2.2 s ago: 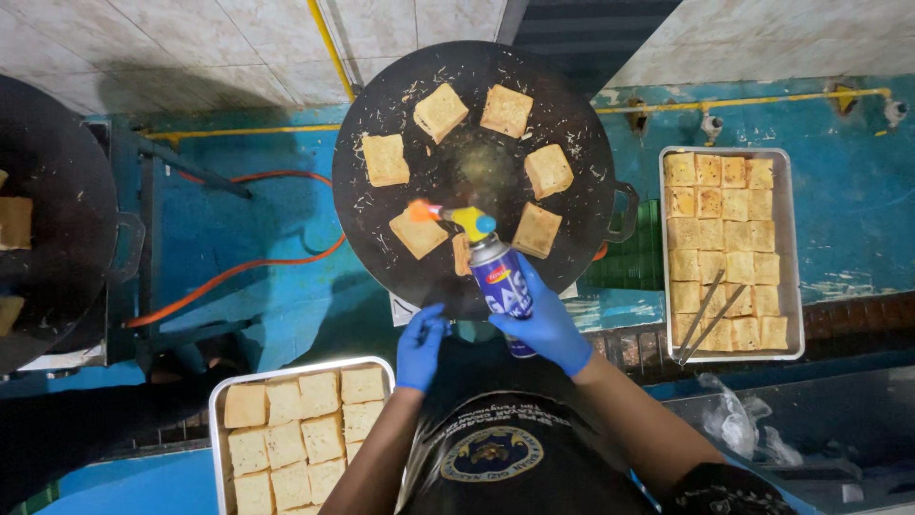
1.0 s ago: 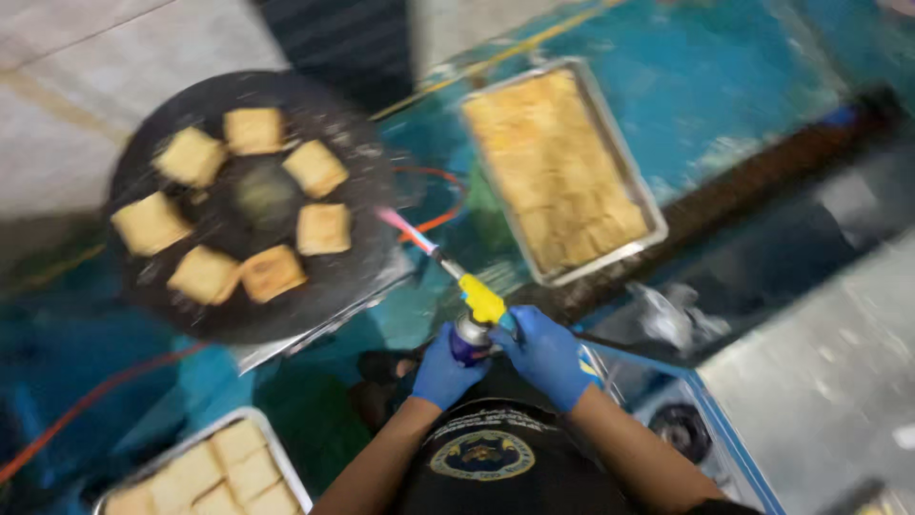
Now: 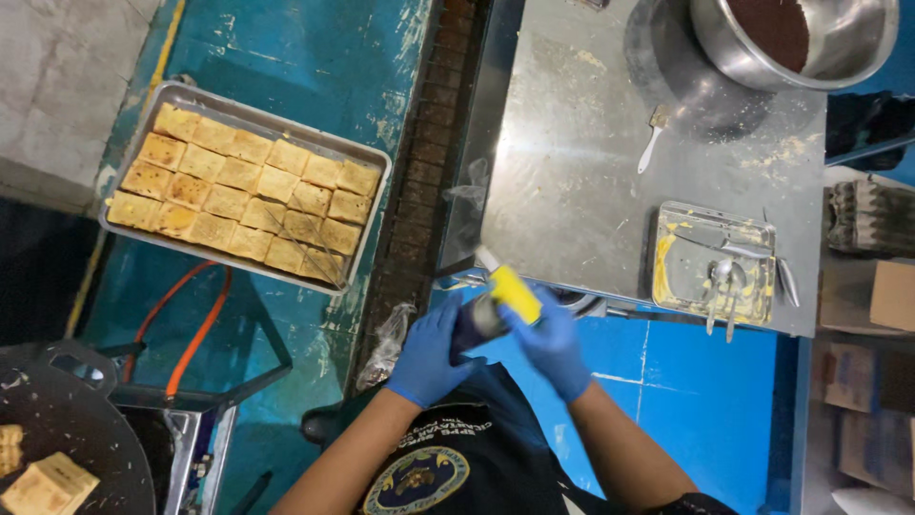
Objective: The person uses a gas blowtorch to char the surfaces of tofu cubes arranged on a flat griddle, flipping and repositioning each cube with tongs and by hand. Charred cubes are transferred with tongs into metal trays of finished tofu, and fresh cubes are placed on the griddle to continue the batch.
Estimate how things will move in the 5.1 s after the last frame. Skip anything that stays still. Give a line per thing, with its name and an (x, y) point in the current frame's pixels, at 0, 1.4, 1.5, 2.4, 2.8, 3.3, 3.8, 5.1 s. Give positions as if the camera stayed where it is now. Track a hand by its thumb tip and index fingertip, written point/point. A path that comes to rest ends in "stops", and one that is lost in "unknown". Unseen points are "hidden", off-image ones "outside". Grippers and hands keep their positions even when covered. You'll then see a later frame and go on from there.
gas canister blowtorch with yellow head: (489, 312) hidden hidden hidden hidden hidden (438, 263) hidden
metal tongs: (315, 243) (315, 243) (315, 243) (171, 441) (123, 469) (145, 476) (229, 313) (149, 176)
browned tofu cube: outside outside outside outside outside outside (150, 334) (106, 200)
left hand: (477, 361)/(456, 300) outside outside outside outside outside (123, 468)/(114, 449) (201, 358)/(195, 353)
right hand: (504, 313)/(510, 296) (291, 273)/(312, 219) (303, 258)/(314, 212) (187, 447)/(198, 421) (114, 473)/(139, 445) (137, 474)/(155, 451) (236, 322)/(248, 319) (138, 165)/(158, 162)

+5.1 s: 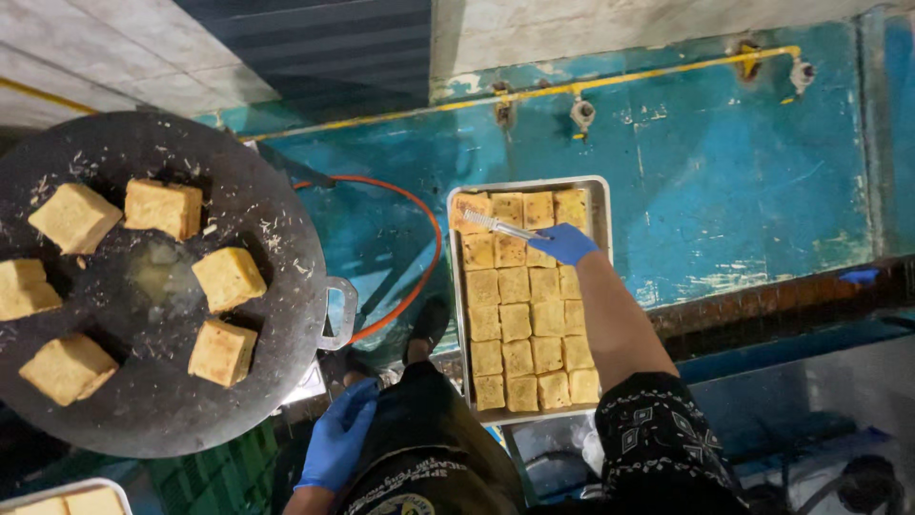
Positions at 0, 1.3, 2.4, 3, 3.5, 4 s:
metal tongs: (508, 229) (544, 214) (302, 367) (292, 357) (273, 351) (439, 358)
golden tofu cube: (223, 353) (223, 353) (223, 355) (222, 360) (211, 349) (394, 312)
left hand: (372, 409)/(371, 386) (344, 377)/(343, 363) (223, 354)/(215, 332) (220, 357)/(218, 338) (222, 358)/(220, 341) (342, 340)/(341, 307)
right hand: (520, 239)/(526, 236) (559, 253)/(563, 250) (311, 398)/(328, 384) (304, 378)/(316, 359) (285, 376)/(302, 358) (443, 397)/(440, 388)

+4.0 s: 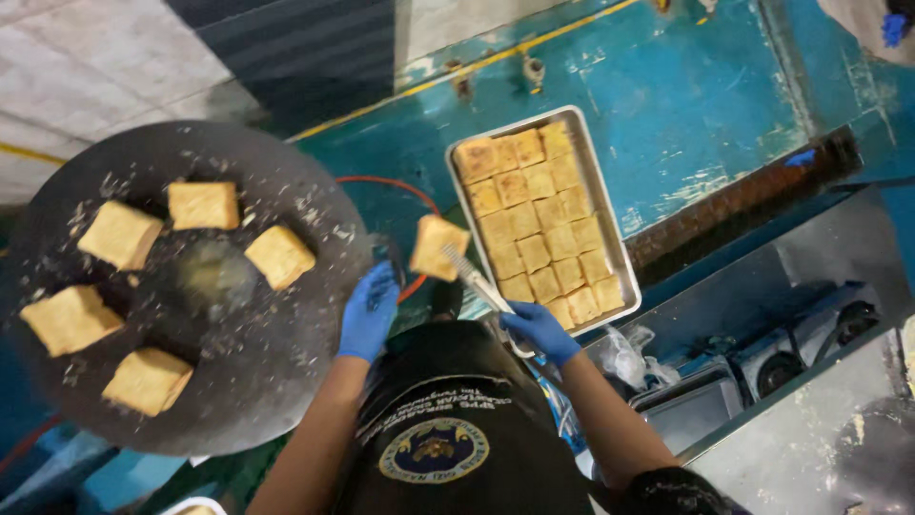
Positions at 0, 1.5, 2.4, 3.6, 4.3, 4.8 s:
metal tongs: (483, 288) (532, 198) (398, 279) (368, 306) (338, 292) (464, 276)
golden tofu cube: (439, 248) (513, 156) (518, 150) stops
golden tofu cube: (280, 256) (280, 256) (280, 256) (304, 263) (298, 261) (431, 230)
left hand: (398, 287)/(388, 260) (435, 344)/(423, 317) (271, 263)/(253, 244) (299, 268)/(289, 258) (278, 256)/(281, 237) (360, 288)/(357, 269)
right hand: (500, 314)/(493, 311) (531, 209)/(530, 213) (431, 303)/(438, 313) (393, 341)/(398, 327) (350, 321)/(356, 309) (472, 304)/(465, 302)

